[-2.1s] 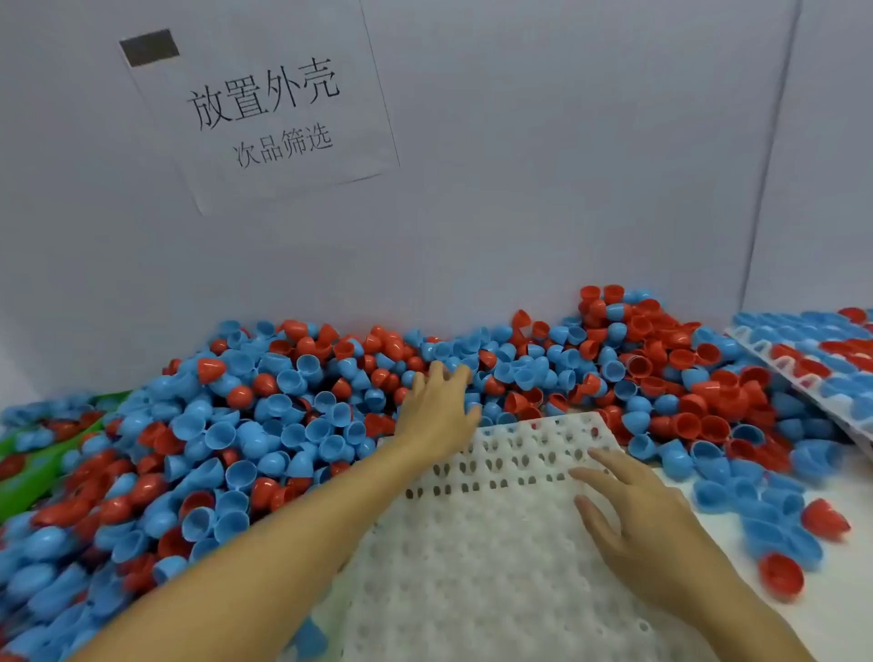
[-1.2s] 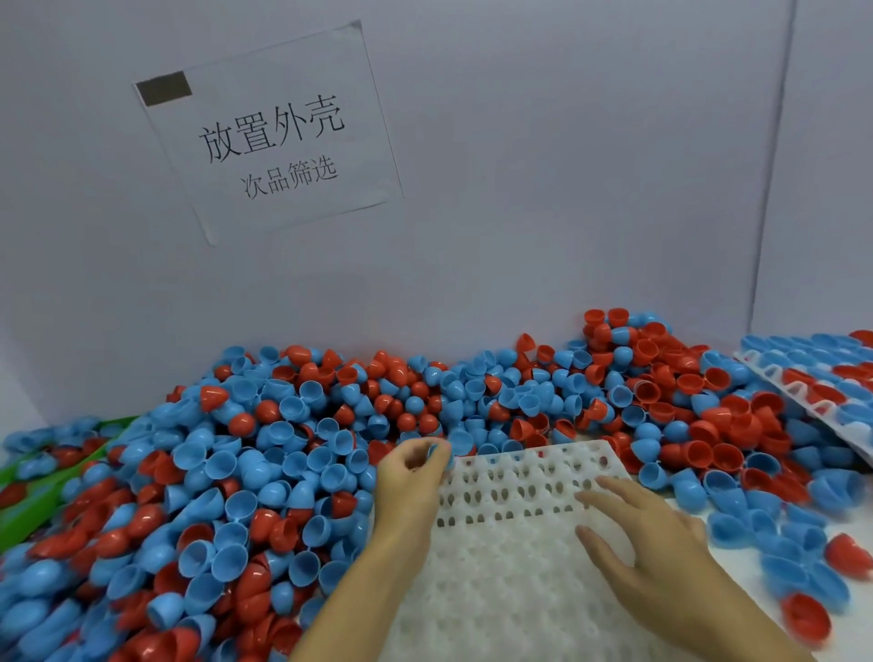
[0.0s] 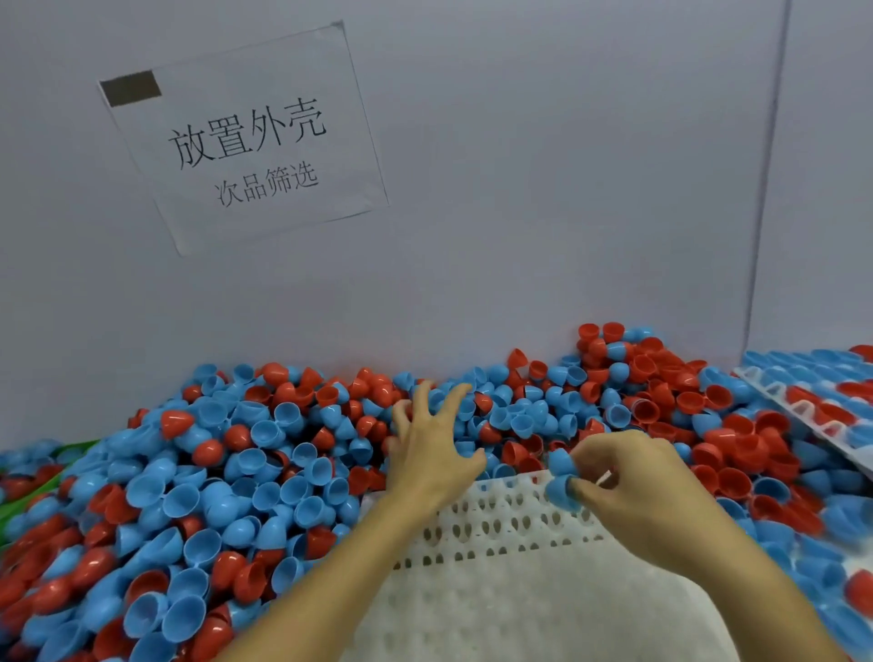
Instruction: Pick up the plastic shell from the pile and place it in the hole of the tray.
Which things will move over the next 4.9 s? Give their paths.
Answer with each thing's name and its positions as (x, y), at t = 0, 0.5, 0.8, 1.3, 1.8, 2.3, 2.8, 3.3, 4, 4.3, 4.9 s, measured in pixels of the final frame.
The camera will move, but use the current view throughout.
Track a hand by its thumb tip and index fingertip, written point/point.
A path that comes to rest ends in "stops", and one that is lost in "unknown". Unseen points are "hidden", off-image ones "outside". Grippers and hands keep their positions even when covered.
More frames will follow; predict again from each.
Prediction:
handful of blue and red plastic shells: hidden hidden (468, 413) (421, 394) (349, 527) (369, 653) (374, 642) (363, 640) outside outside outside
blue plastic shell: (561, 463) (576, 448) (570, 449) (579, 446) (577, 506) (660, 610) outside outside outside stops
blue plastic shell: (562, 493) (578, 476) (570, 477) (581, 473) (583, 543) (673, 659) outside outside stops
left hand: (483, 447)/(470, 381) (492, 436)/(467, 381) (486, 424)/(467, 397) (427, 360)/(431, 359) (348, 476)/(356, 487) (362, 613)/(392, 570) (365, 598)/(388, 561) (350, 604)/(387, 544) (346, 619)/(372, 578) (354, 622)/(382, 588) outside/(386, 625)
right hand: (555, 477)/(555, 477) (568, 461)/(571, 463) (562, 460)/(565, 464) (571, 458)/(575, 463) (581, 519)/(577, 524) (675, 614)/(666, 626) outside outside (424, 622)/(401, 584) (422, 659)/(416, 591) (467, 637)/(426, 643)

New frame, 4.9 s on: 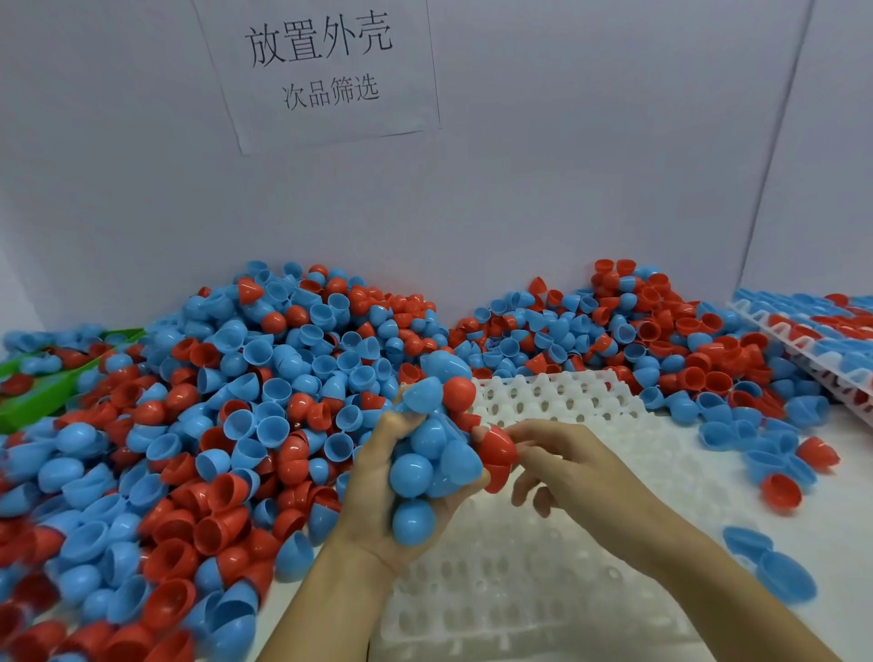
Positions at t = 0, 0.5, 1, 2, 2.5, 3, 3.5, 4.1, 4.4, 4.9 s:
red plastic shell: hidden (513, 430) (504, 427) (636, 442) (709, 551) stops
red plastic shell: (498, 448) (497, 442) (524, 435) (662, 476) (744, 591) (744, 593) (751, 587) stops
red plastic shell: hidden hidden hidden hidden hidden hidden hidden (468, 443) (494, 422) (476, 416)
red plastic shell: hidden hidden (483, 459) (498, 462) (505, 467) (500, 465) (498, 458) (496, 464) (510, 462) (481, 455)
left hand: (445, 412)/(464, 409) (442, 404)/(447, 399) (432, 408)/(435, 400) (443, 410)/(445, 396) (450, 411)/(451, 400) (448, 409)/(452, 400) (443, 409)/(450, 400) (428, 404)/(439, 394) (421, 403)/(429, 392) (426, 404)/(440, 403)
right hand: (512, 445)/(480, 447) (499, 433)/(497, 422) (521, 409)/(513, 422) (629, 459)/(621, 444) (705, 563)/(672, 536) (710, 563)/(685, 542) (669, 496)/(631, 484) (495, 453)/(481, 424) (513, 453)/(496, 419) (479, 435)/(495, 420)

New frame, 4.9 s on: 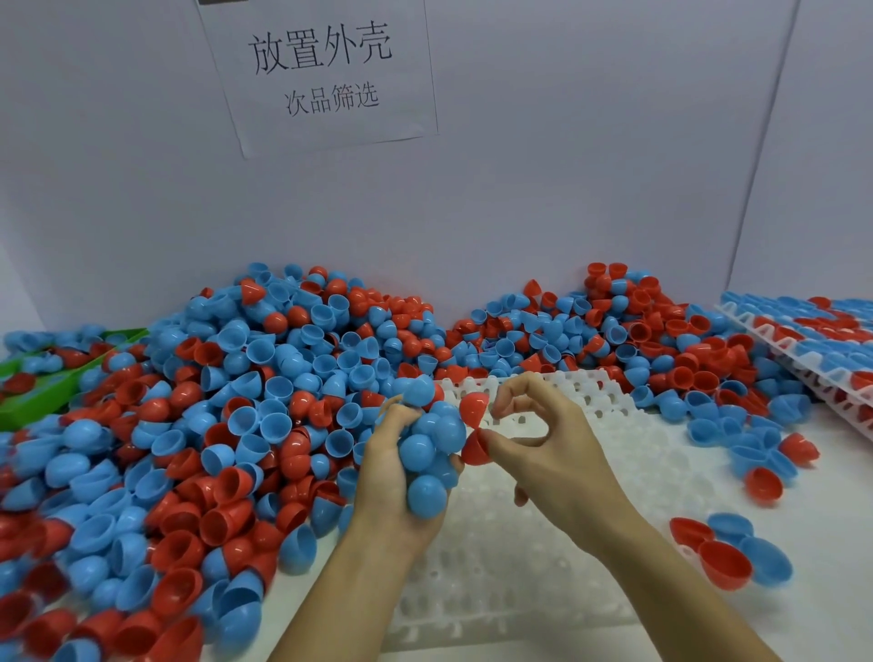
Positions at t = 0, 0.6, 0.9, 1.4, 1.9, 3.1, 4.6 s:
handful of blue and red plastic shells: (430, 444) (428, 443) (429, 443) (436, 444) (434, 442) (411, 434) (446, 445)
red plastic shell: (473, 408) (470, 412) (500, 403) (647, 527) stops
red plastic shell: (477, 448) (476, 454) (510, 441) (679, 559) (681, 573) hidden (679, 584)
blue plastic shell: hidden hidden hidden hidden hidden (426, 404) (616, 534)
blue plastic shell: hidden hidden hidden hidden hidden (463, 412) (640, 580)
left hand: (425, 400)/(438, 399) (427, 396)/(438, 404) (429, 400)/(440, 404) (436, 401)/(443, 400) (434, 400)/(440, 397) (398, 392)/(412, 393) (444, 398)/(441, 397)
right hand: (476, 430)/(491, 414) (479, 443)/(462, 419) (509, 426)/(494, 412) (661, 528)/(628, 515) (662, 542)/(626, 516) (473, 412)/(461, 421) (611, 554)/(597, 536)

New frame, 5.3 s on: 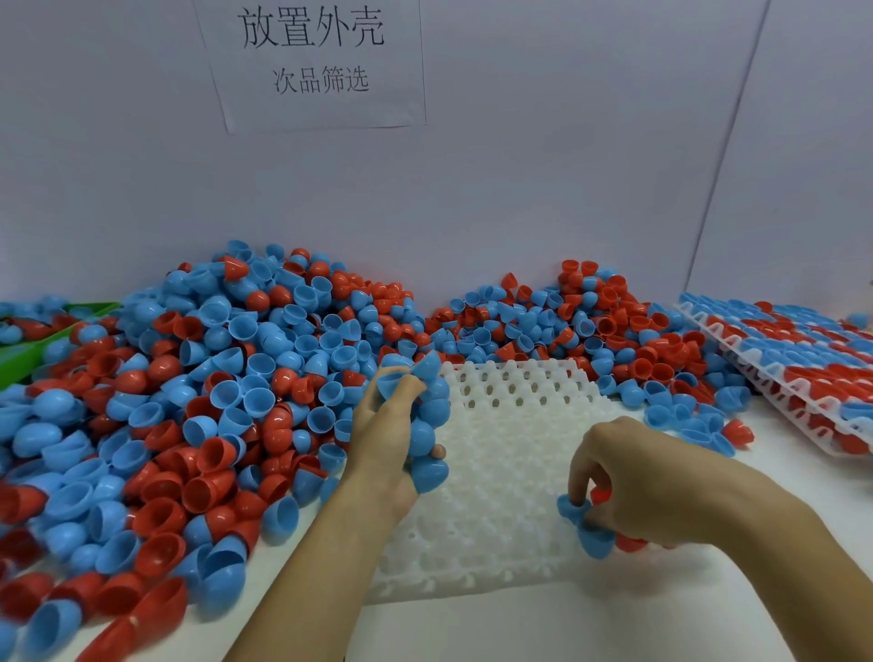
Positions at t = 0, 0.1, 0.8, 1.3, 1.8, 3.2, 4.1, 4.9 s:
handful of blue and red plastic shells: (426, 420) (424, 420) (436, 422) (441, 419) (438, 420) (432, 420) (443, 431) (429, 427)
blue plastic shell: hidden hidden (458, 369) (471, 380) (473, 391) (540, 510) stops
red plastic shell: hidden hidden hidden hidden (460, 373) (449, 374) (478, 385) (472, 389)
left hand: (425, 378)/(424, 373) (425, 378)/(422, 372) (458, 386)/(452, 381) (461, 396)/(459, 393) (463, 399)/(461, 395) (457, 391)/(450, 389) (487, 403)/(465, 371) (458, 388)/(443, 379)
right hand: (572, 511)/(552, 493) (561, 489)/(544, 478) (472, 368)/(460, 364) (477, 363)/(458, 394) (469, 393)/(461, 403) (528, 504)/(516, 491) (473, 379)/(464, 378) (500, 411)/(467, 421)

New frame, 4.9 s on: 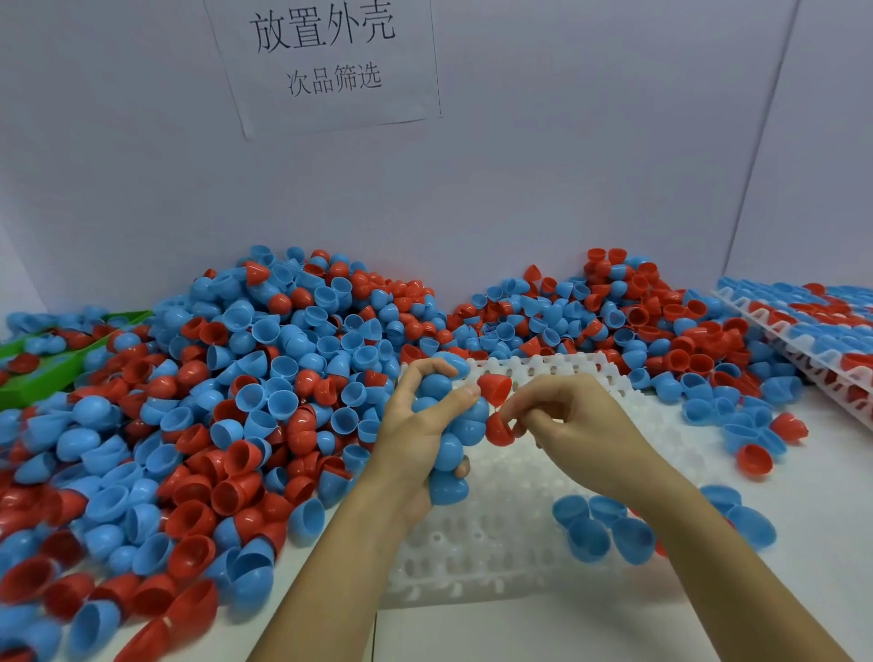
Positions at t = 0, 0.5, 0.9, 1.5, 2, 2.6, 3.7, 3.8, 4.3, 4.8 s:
handful of blue and red plastic shells: (452, 427) (465, 427) (465, 426) (440, 414) (443, 415) (455, 437) (451, 435) (451, 434) (453, 444) (409, 426)
red plastic shell: (494, 388) (502, 386) (518, 398) (529, 483) (528, 498) (531, 510) stops
red plastic shell: (499, 430) (512, 419) (517, 421) (543, 528) (542, 544) (546, 554) stops
blue plastic shell: hidden hidden hidden hidden hidden hidden (485, 378) (485, 383) (491, 394) (507, 469)
blue plastic shell: hidden hidden hidden (433, 344) (434, 347) (463, 349) (477, 346) (477, 350) (489, 357) (465, 387)
left hand: (480, 386)/(464, 377) (502, 404)/(484, 378) (503, 410)/(488, 378) (474, 390)/(455, 362) (473, 388)/(456, 361) (499, 415)/(488, 382) (480, 395)/(476, 363) (479, 394)/(480, 369) (489, 406)/(495, 378) (437, 382)/(433, 372)
right hand: (525, 409)/(491, 420) (504, 379)/(495, 418) (508, 401)/(499, 415) (521, 512)/(512, 486) (529, 517)/(510, 491) (465, 343)/(463, 340) (474, 380)/(474, 388) (488, 366)/(473, 396) (481, 393)/(480, 359) (481, 449)/(477, 440)

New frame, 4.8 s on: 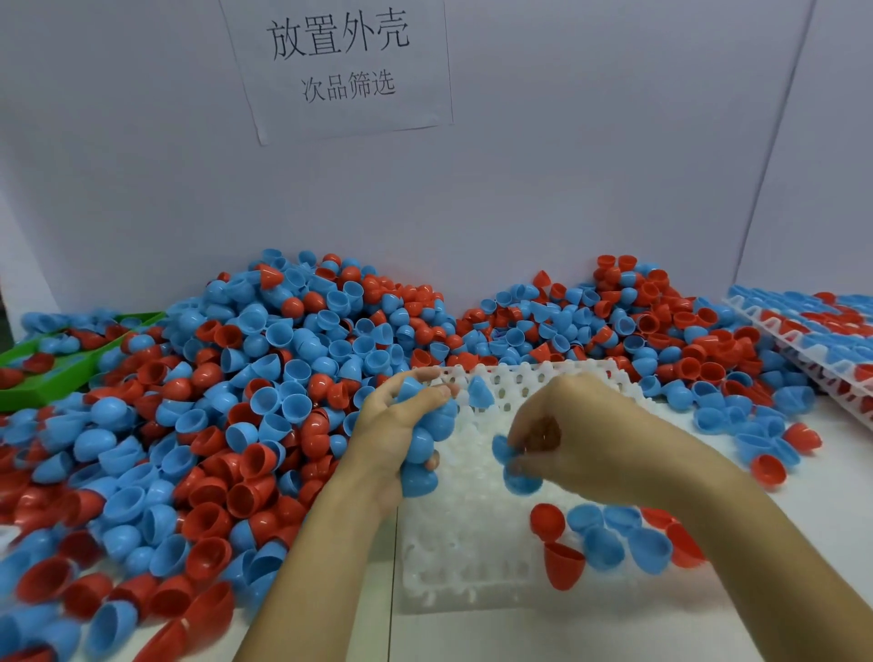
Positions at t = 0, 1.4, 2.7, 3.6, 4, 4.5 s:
handful of blue and red plastic shells: (423, 431) (431, 430) (432, 433) (444, 443) stops
blue plastic shell: (505, 449) (507, 523) stops
blue plastic shell: (522, 476) (518, 554) stops
blue plastic shell: (480, 393) (480, 393) (480, 393) (485, 406) (498, 389) (498, 402)
left hand: (451, 388)/(447, 377) (458, 385)/(450, 374) (462, 384)/(455, 378) (481, 387)/(477, 391) (461, 380)/(467, 389) (479, 390)/(471, 377)
right hand: (496, 455)/(491, 446) (538, 536)/(524, 503) (533, 494)/(514, 479) (481, 396)/(472, 386) (497, 389)/(494, 369) (499, 380)/(494, 395)

